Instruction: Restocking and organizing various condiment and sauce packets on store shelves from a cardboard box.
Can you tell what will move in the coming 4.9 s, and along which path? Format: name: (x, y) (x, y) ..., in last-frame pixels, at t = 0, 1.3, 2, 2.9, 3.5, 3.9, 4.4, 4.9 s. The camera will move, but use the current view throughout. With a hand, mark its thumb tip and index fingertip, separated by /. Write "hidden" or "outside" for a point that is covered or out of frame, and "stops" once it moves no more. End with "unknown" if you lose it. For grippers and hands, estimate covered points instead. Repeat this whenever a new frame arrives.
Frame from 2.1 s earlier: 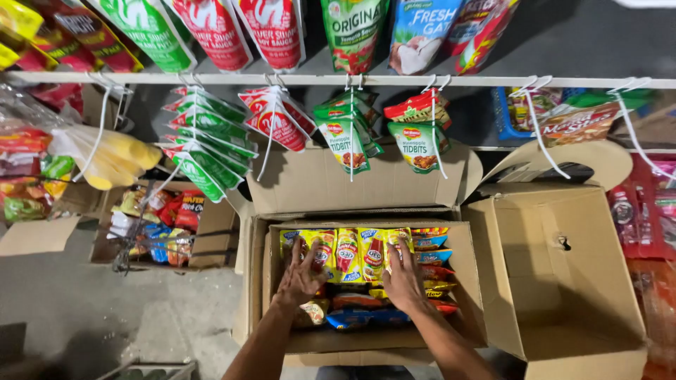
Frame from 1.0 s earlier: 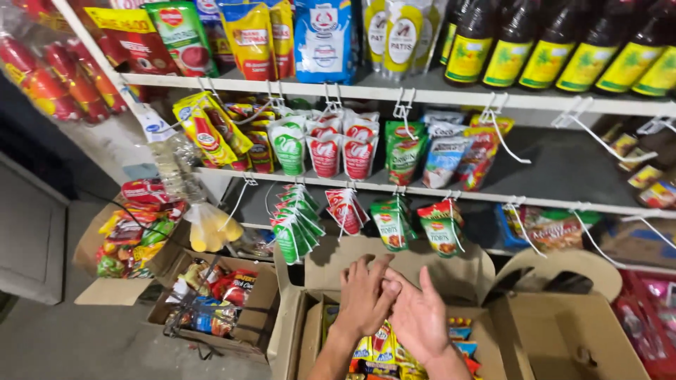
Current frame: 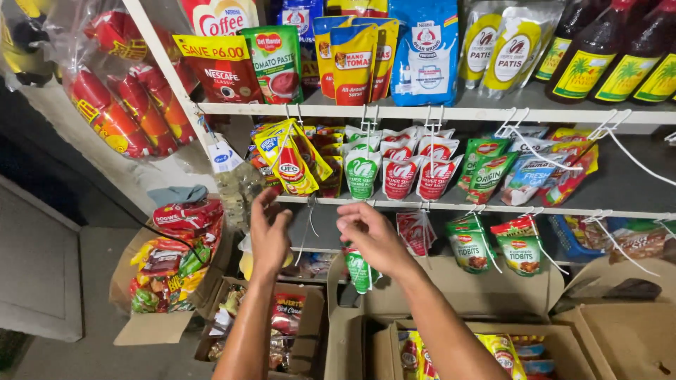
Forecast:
yellow UFC ketchup pouch: (288, 161) (277, 231) (528, 310) outside outside (537, 360) (552, 352) (561, 352)
left hand: (286, 210)/(272, 188) (260, 234)/(255, 215) (537, 298)/(529, 288) outside (545, 359)/(534, 351) (525, 376)/(511, 346) (530, 373)/(516, 342) (552, 378)/(520, 341)
right hand: (341, 225)/(340, 214) (269, 235)/(264, 219) (562, 337)/(542, 303) outside/(637, 376) outside (553, 370)/(551, 368) (550, 379)/(550, 345) (555, 379)/(561, 349)

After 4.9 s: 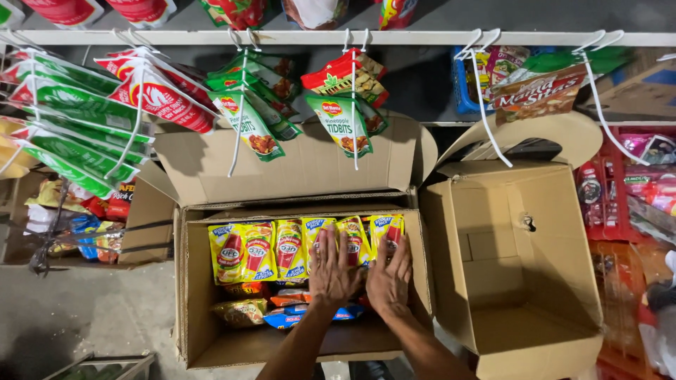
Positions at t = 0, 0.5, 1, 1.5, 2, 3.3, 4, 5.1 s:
left hand: (363, 268)/(341, 230) (369, 258)/(355, 222) (335, 251)/(318, 224) (301, 242)/(282, 219) (295, 243)/(278, 219) (306, 352)/(322, 273) outside/(313, 344) outside
right hand: (372, 265)/(386, 236) (381, 254)/(384, 227) (352, 258)/(354, 225) (345, 254)/(349, 222) (328, 252)/(341, 218) (325, 208)/(274, 203) (318, 238)/(266, 177) (116, 25)/outside

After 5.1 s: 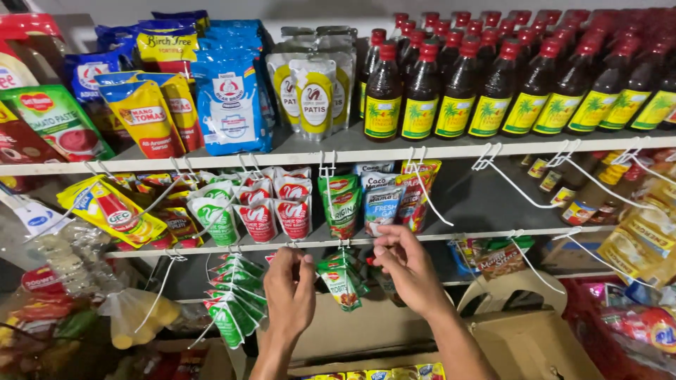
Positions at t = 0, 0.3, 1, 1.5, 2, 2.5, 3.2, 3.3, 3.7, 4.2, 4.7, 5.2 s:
yellow UFC ketchup pouch: (111, 211) (111, 211) (111, 211) (111, 211) (102, 220) (89, 254) (14, 314) (5, 319) (17, 311) (159, 326) outside outside
left hand: (307, 256)/(303, 265) (237, 224)/(224, 223) (238, 261)/(226, 268) (43, 273)/(61, 280) (55, 242)/(74, 229) (59, 260)/(68, 257) outside outside outside (123, 326)/(134, 320) outside outside
right hand: (378, 251)/(378, 232) (362, 203)/(367, 191) (286, 161)/(295, 140) (64, 284)/(68, 274) (81, 245)/(101, 204) (62, 274)/(73, 252) outside outside outside (157, 331)/(155, 322) outside outside

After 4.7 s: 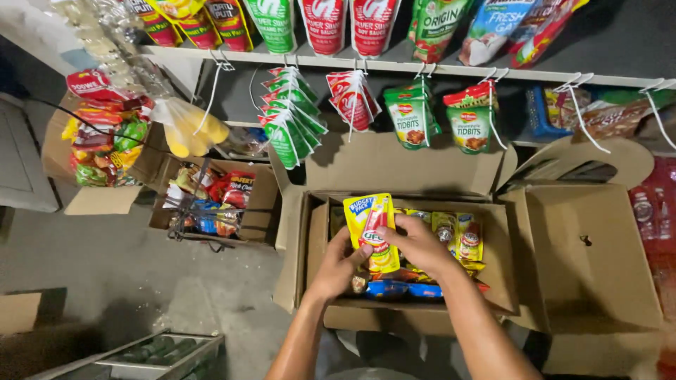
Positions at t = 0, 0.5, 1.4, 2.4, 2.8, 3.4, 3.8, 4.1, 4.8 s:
yellow UFC ketchup pouch: (373, 232) (391, 263) (481, 284) (471, 287) (468, 282) (474, 277) (472, 286) stops
left hand: (370, 247)/(370, 231) (386, 274)/(389, 261) (446, 295)/(441, 285) (455, 303)/(446, 293) (449, 290)/(440, 287) (477, 282)/(459, 272) (467, 264)/(457, 255) (454, 235)/(447, 222) (156, 90)/(163, 96)
right hand: (377, 232)/(370, 229) (393, 272)/(392, 259) (483, 287)/(481, 282) (501, 271)/(492, 265) (473, 300)/(470, 278) (474, 277)/(474, 269) (469, 271)/(469, 268) (455, 236)/(455, 235) (258, 120)/(260, 120)

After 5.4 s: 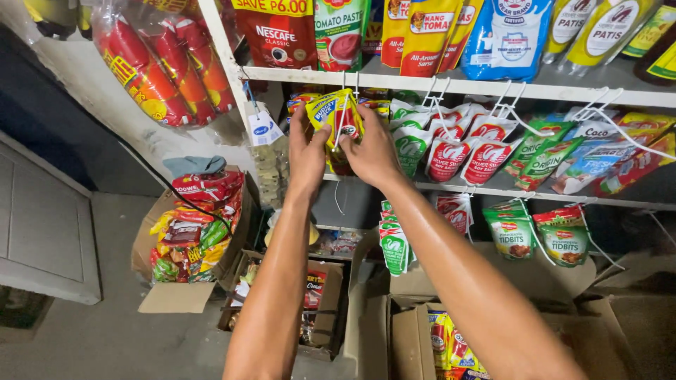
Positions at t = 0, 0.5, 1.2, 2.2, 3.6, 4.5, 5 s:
yellow UFC ketchup pouch: (340, 127) (335, 131) (308, 202) (323, 185) (434, 271) (616, 366) (544, 370)
yellow UFC ketchup pouch: hidden hidden (334, 123) (339, 123) (493, 247) outside (651, 378)
left hand: (324, 126)/(302, 102) (324, 131)/(309, 107) (289, 180)/(291, 171) (302, 164)/(301, 160) (428, 241)/(429, 238) (617, 335)/(614, 331) (546, 342)/(519, 331)
right hand: (344, 135)/(362, 104) (340, 125)/(346, 113) (330, 184)/(320, 183) (338, 135)/(343, 119) (485, 235)/(475, 211) (662, 337)/(643, 329) (634, 363)/(624, 358)

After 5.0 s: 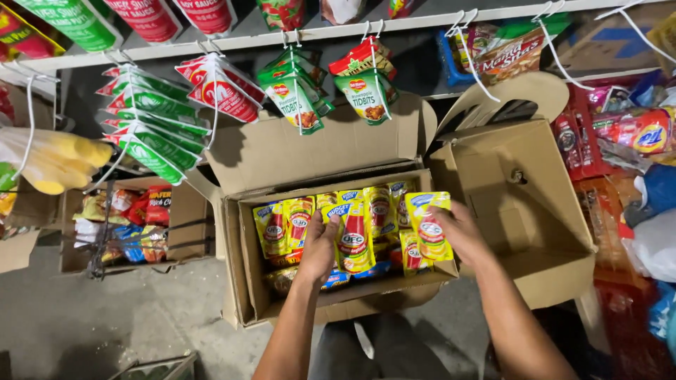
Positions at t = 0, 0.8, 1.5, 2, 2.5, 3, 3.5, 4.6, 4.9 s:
yellow UFC ketchup pouch: (352, 235) (365, 238) (369, 243) (364, 245) (370, 235) (373, 243) (374, 244) (382, 242) (376, 232)
yellow UFC ketchup pouch: (430, 225) (414, 240) (405, 250) (399, 245) (396, 248) (396, 248) (394, 246) (403, 248) (403, 248)
left hand: (336, 214)/(327, 205) (347, 221)/(335, 218) (354, 225)/(352, 220) (348, 230)/(349, 223) (354, 220)/(354, 213) (357, 227)/(356, 219) (356, 229)/(355, 222) (369, 253)/(366, 240) (372, 253)/(371, 248)
right hand: (432, 210)/(427, 206) (419, 238)/(409, 224) (414, 237)/(409, 234) (403, 242)/(416, 224) (407, 251)/(405, 245) (411, 250)/(409, 245) (414, 251)/(412, 247) (394, 226)/(394, 205) (380, 214)/(379, 196)

